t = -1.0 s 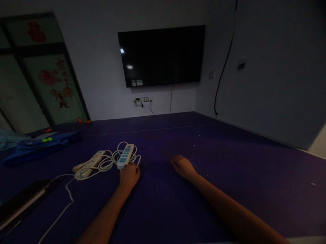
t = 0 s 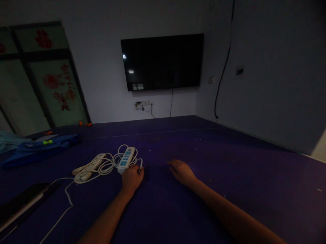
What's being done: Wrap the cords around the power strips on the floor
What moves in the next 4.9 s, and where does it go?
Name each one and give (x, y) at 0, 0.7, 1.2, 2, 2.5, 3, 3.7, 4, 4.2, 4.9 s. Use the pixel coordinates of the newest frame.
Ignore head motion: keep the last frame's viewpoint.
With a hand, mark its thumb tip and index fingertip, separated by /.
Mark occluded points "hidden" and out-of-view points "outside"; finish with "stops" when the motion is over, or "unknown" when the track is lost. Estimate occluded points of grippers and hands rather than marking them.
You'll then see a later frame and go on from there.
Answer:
white power strip with blue sockets and its cord: (126, 159) (127, 157) (127, 157) (156, 159) (160, 161) (162, 162) (152, 161) (147, 157) (144, 156) (140, 157)
left hand: (141, 168)/(139, 172) (131, 164)/(126, 164) (126, 168)/(127, 165) (153, 175)/(149, 167) (157, 176)/(151, 173) (159, 179)/(155, 175) (148, 173)/(148, 171) (143, 171)/(146, 168) (141, 170)/(144, 168) (139, 169)/(141, 165)
right hand: (171, 168)/(166, 164) (171, 170)/(167, 166) (172, 170)/(168, 168) (167, 173)/(165, 166) (165, 176)/(164, 167) (168, 171)/(169, 173) (171, 170)/(173, 172) stops

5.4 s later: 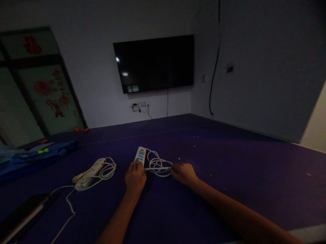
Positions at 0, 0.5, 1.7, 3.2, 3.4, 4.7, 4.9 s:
white power strip with blue sockets and its cord: (140, 158) (140, 160) (141, 162) (138, 165) stops
left hand: (141, 170)/(142, 165) (140, 172)/(142, 168) (143, 165)/(138, 168) (147, 166)/(147, 169) (148, 168)/(148, 172) (146, 171)/(148, 178) (145, 170)/(148, 177)
right hand: (172, 170)/(174, 172) (171, 169)/(174, 172) (170, 172)/(168, 168) unknown

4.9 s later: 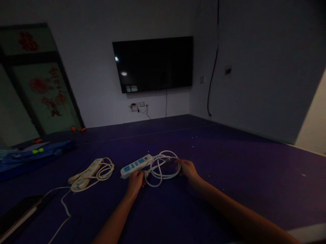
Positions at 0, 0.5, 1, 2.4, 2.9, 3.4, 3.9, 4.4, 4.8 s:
left hand: (144, 170)/(146, 178) (150, 172)/(150, 176) (151, 171)/(149, 169) (163, 188)/(152, 173) (156, 175)/(150, 182) (161, 182)/(157, 186) (164, 186)/(159, 190) (168, 190)/(160, 193) (169, 193)/(160, 194)

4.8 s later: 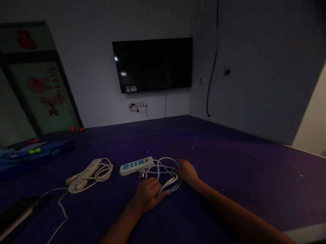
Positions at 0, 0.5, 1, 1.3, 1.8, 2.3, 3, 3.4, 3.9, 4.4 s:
left hand: (168, 193)/(159, 194) (168, 194)/(160, 195) (169, 196)/(160, 196) (169, 193)/(160, 196) (162, 175)/(163, 182) (160, 174)/(163, 181) (164, 178)/(165, 185) (167, 183)/(166, 184) (150, 178)/(149, 169) (146, 178)/(149, 169)
right hand: (175, 169)/(174, 164) (176, 170)/(174, 163) (176, 161)/(175, 161) (184, 154)/(184, 155) (199, 153)/(200, 154) unknown

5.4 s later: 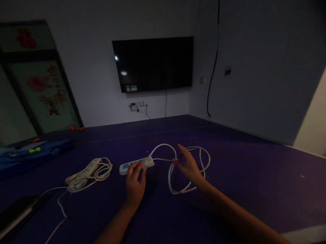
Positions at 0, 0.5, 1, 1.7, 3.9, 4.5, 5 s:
left hand: (144, 170)/(144, 162) (162, 191)/(169, 182) (169, 194)/(175, 182) (159, 180)/(157, 179) (155, 177)/(154, 178) (157, 179)/(158, 179) (161, 183)/(163, 170)
right hand: (174, 159)/(177, 145) (171, 172)/(161, 168) (199, 147)/(194, 145) (219, 156)/(219, 155) unknown

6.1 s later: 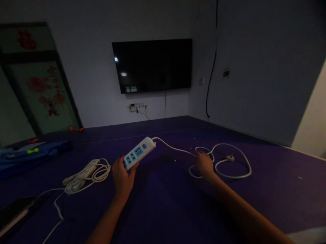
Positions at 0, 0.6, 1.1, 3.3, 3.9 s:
white power strip with blue sockets and its cord: (139, 153) (161, 169) (160, 168) (160, 169) (150, 162)
left hand: (136, 164)/(125, 156) (156, 180)/(146, 166) (160, 182)/(153, 176) (155, 186)/(152, 173) (149, 173)/(142, 172)
right hand: (197, 157)/(193, 152) (182, 158)/(174, 155) (176, 161)/(171, 153) (175, 160)/(169, 171) (168, 172)/(164, 170)

